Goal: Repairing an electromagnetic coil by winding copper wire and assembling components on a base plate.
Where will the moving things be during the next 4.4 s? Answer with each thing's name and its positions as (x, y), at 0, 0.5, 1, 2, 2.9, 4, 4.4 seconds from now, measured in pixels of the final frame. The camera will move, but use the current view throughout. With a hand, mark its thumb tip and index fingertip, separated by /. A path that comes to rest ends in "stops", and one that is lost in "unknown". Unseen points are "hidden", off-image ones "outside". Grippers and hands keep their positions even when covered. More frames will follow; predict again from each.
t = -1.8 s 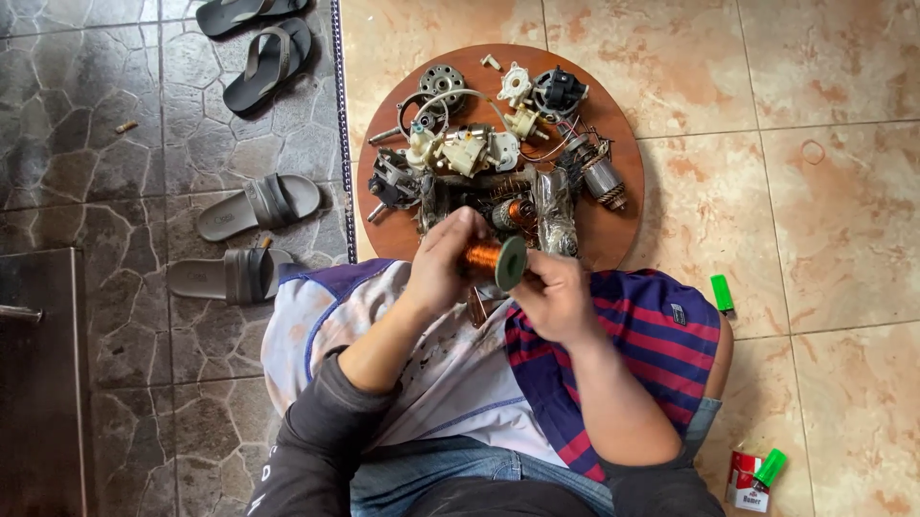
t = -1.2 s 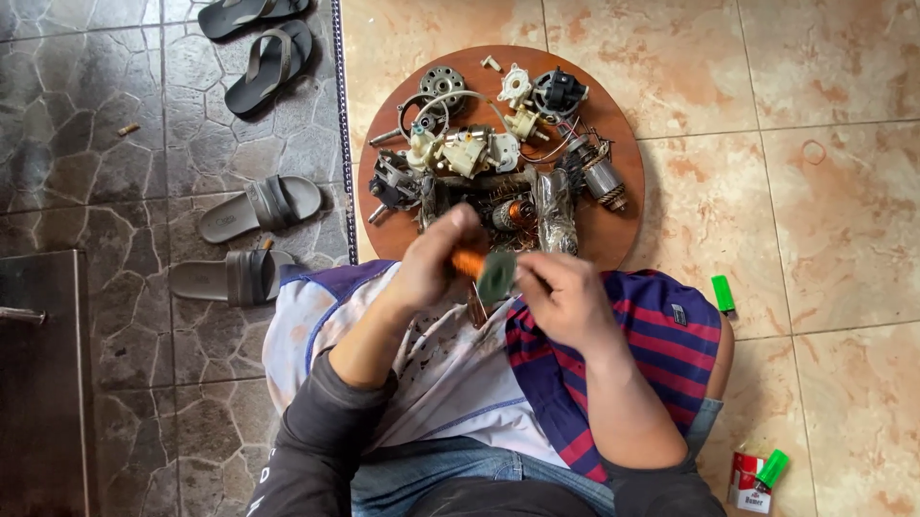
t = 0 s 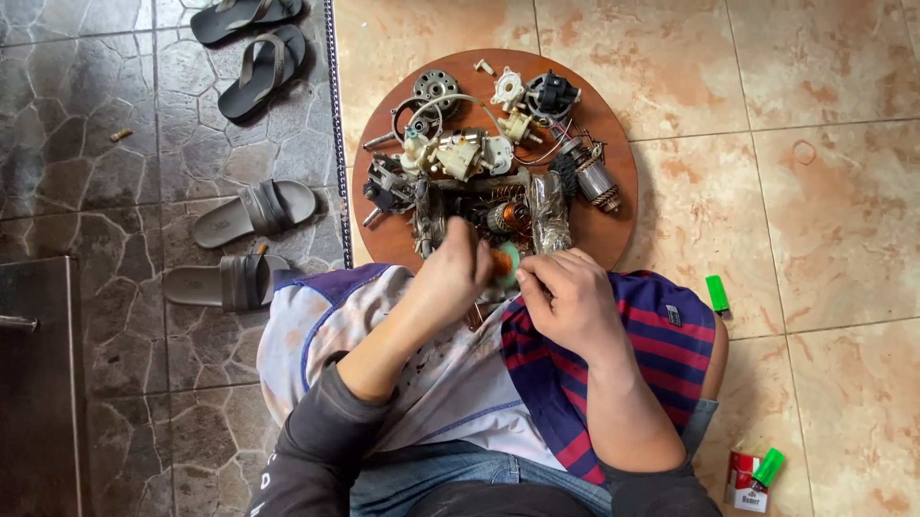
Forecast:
green spool of copper wire: (496, 263) (492, 264) (495, 310) (471, 229) (470, 228) (469, 228) (477, 238)
left hand: (488, 247)/(474, 246) (486, 237)/(477, 238) (496, 289)/(489, 283) (455, 209)/(449, 221) (475, 216)/(456, 215) (489, 243)/(441, 224) (503, 258)/(455, 232)
right hand: (519, 269)/(519, 272) (517, 261)/(513, 259) (527, 259)/(522, 267) (511, 275)/(516, 277) (513, 277)/(502, 282) (520, 259)/(508, 255) (523, 254)/(523, 261)

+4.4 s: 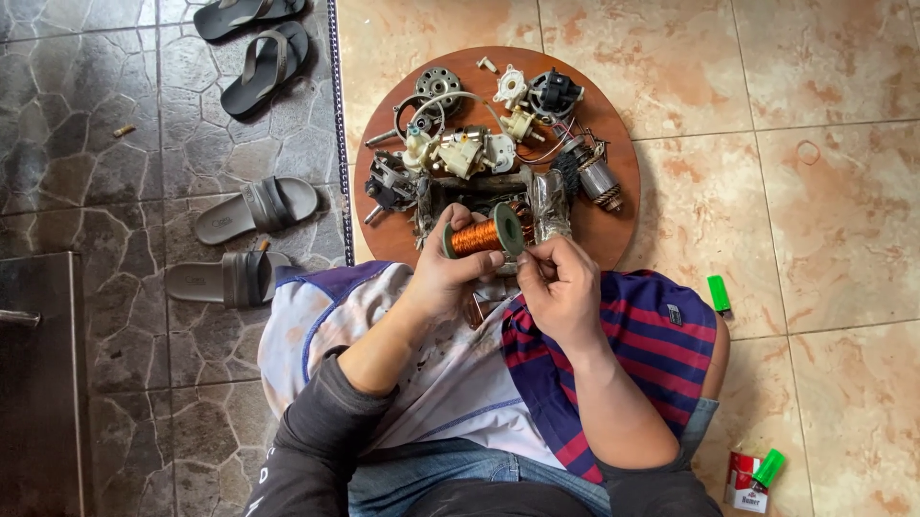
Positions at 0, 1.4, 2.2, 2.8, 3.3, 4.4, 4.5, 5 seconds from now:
green spool of copper wire: (479, 237) (471, 222) (414, 194) (418, 195) (369, 183) (468, 217) (465, 216) (476, 228)
left hand: (504, 257)/(457, 231) (477, 216)/(466, 212) (416, 195)/(407, 189) (427, 201)/(409, 189) (367, 182)/(361, 179) (457, 219)/(461, 210) (452, 219)/(460, 208) (476, 230)/(470, 222)
right hand: (524, 253)/(524, 260) (502, 278)/(499, 247) (583, 225)/(585, 248) (615, 256)/(632, 205) (537, 263)/(540, 283) (492, 269)/(497, 256) (489, 270)/(504, 266) (641, 219)/(565, 238)

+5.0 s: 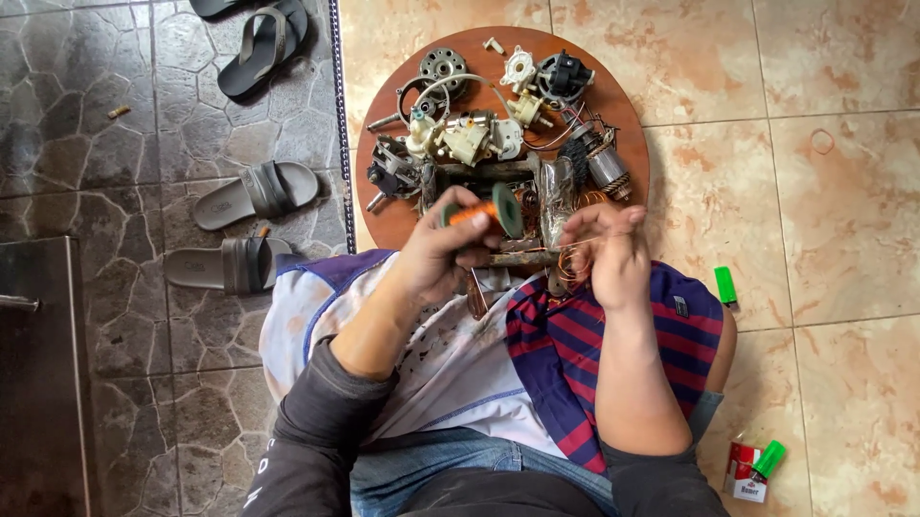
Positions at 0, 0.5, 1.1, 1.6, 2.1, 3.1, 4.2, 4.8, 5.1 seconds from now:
green spool of copper wire: (479, 214) (503, 246) (388, 170) (354, 151) (379, 154) (328, 147) (325, 150) (335, 152) (322, 149)
left hand: (479, 216)/(472, 208) (489, 233)/(493, 234) (359, 156)/(393, 151) (328, 137)/(358, 137) (357, 147)/(384, 146) (301, 139)/(338, 126) (295, 135)/(334, 133) (302, 141)/(346, 133) (291, 134)/(332, 130)
right hand: (649, 207)/(569, 226) (548, 227)/(561, 226) (602, 230)/(620, 215) (703, 222)/(672, 270) (702, 200)/(733, 151) (679, 259)/(670, 274) (666, 219)/(675, 194) (618, 187)/(769, 163) (602, 230)/(653, 188)

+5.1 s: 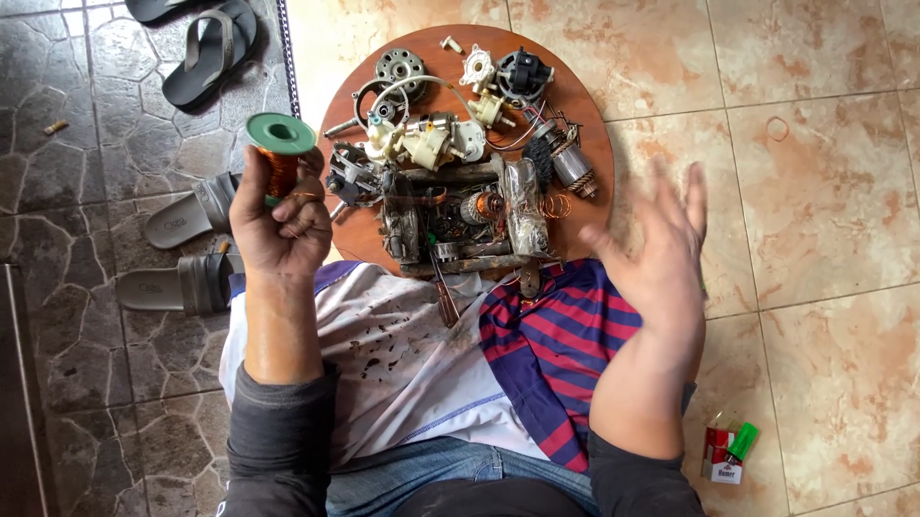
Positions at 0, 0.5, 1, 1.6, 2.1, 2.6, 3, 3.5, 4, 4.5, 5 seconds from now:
green spool of copper wire: (280, 161) (271, 153) (260, 151) (308, 151) (309, 150) (272, 140) (290, 145) (296, 144) (286, 142) (297, 144) (306, 146)
left hand: (245, 146)/(290, 140) (240, 149)/(278, 129) (229, 146)/(263, 126) (285, 138)/(294, 148) (285, 137)/(291, 148) (240, 130)/(269, 130) (264, 137)/(296, 129) (268, 136)/(300, 128) (256, 133)/(286, 129) (270, 136)/(296, 132) (282, 137)/(311, 136)
right hand: (574, 231)/(622, 187) (712, 223)/(719, 228) (613, 306)/(614, 305) (744, 204)/(721, 194) (684, 192)/(751, 161) (611, 253)/(614, 205) (759, 292)/(655, 285) (634, 243)/(682, 151) (705, 313)/(686, 346) (752, 254)/(772, 212) (731, 255)/(710, 153)

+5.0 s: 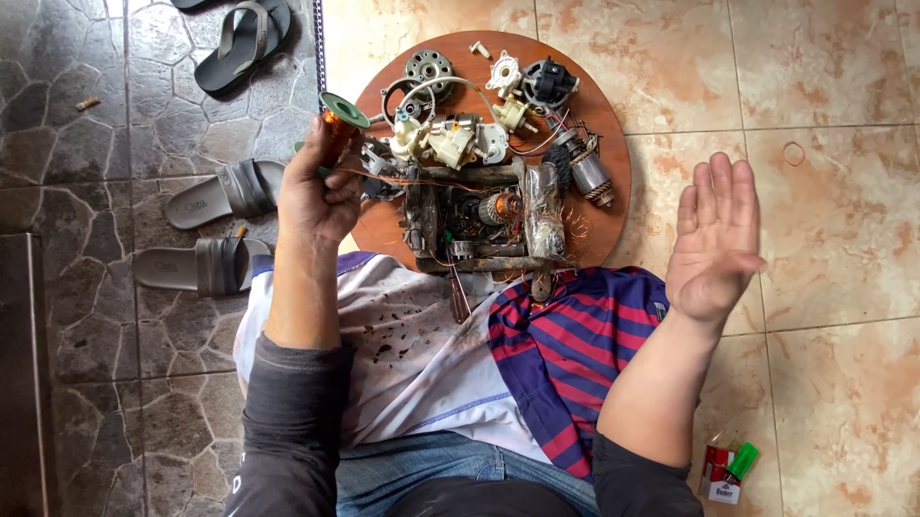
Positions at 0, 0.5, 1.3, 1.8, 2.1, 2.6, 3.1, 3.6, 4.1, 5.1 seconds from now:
green spool of copper wire: (335, 132) (310, 121) (353, 129) (352, 132) (351, 141) (320, 116) (333, 123) (339, 129) (369, 144) (393, 167)
left hand: (313, 122)/(340, 123) (280, 104)/(313, 109) (329, 120)/(347, 124) (326, 122)/(343, 117) (343, 144)/(341, 133) (288, 111)/(321, 107) (307, 117)/(328, 110) (315, 124)/(337, 120) (383, 147)/(361, 136) (389, 164)/(386, 154)
right hand: (755, 269)/(738, 166) (612, 281)/(643, 261) (854, 316)/(795, 189) (818, 311)/(717, 174) (724, 196)/(702, 173) (639, 310)/(623, 281) (860, 302)/(821, 265) (824, 298)/(736, 174) (862, 294)/(838, 187) (728, 227)/(741, 212)

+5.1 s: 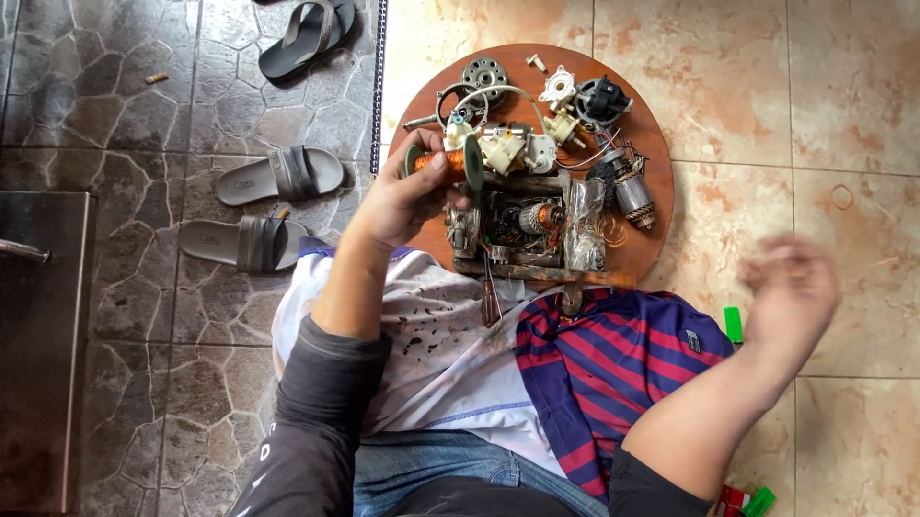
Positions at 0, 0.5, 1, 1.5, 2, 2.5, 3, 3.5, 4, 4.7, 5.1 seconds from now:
green spool of copper wire: (444, 165) (504, 195) (524, 215) (531, 243) (520, 290) (533, 295) (471, 274) (442, 243) (437, 227) (449, 207) (491, 268)
left hand: (442, 161)/(439, 152) (507, 190)/(499, 179) (526, 213)/(516, 204) (523, 229)/(524, 227) (529, 309)/(530, 292) (540, 305)/(530, 289) (466, 281)/(464, 261) (434, 231)/(437, 210) (423, 218)/(422, 191) (454, 200)/(424, 183) (495, 278)/(474, 243)
right hand: (771, 259)/(787, 243) (648, 293)/(605, 306) (524, 274)/(571, 212) (564, 254)/(562, 257) (566, 271)/(570, 249) (594, 239)/(590, 240) (630, 231)/(629, 225) (755, 187)/(767, 183) (694, 199)/(683, 225) (644, 297)/(666, 260) (566, 221)/(578, 172)

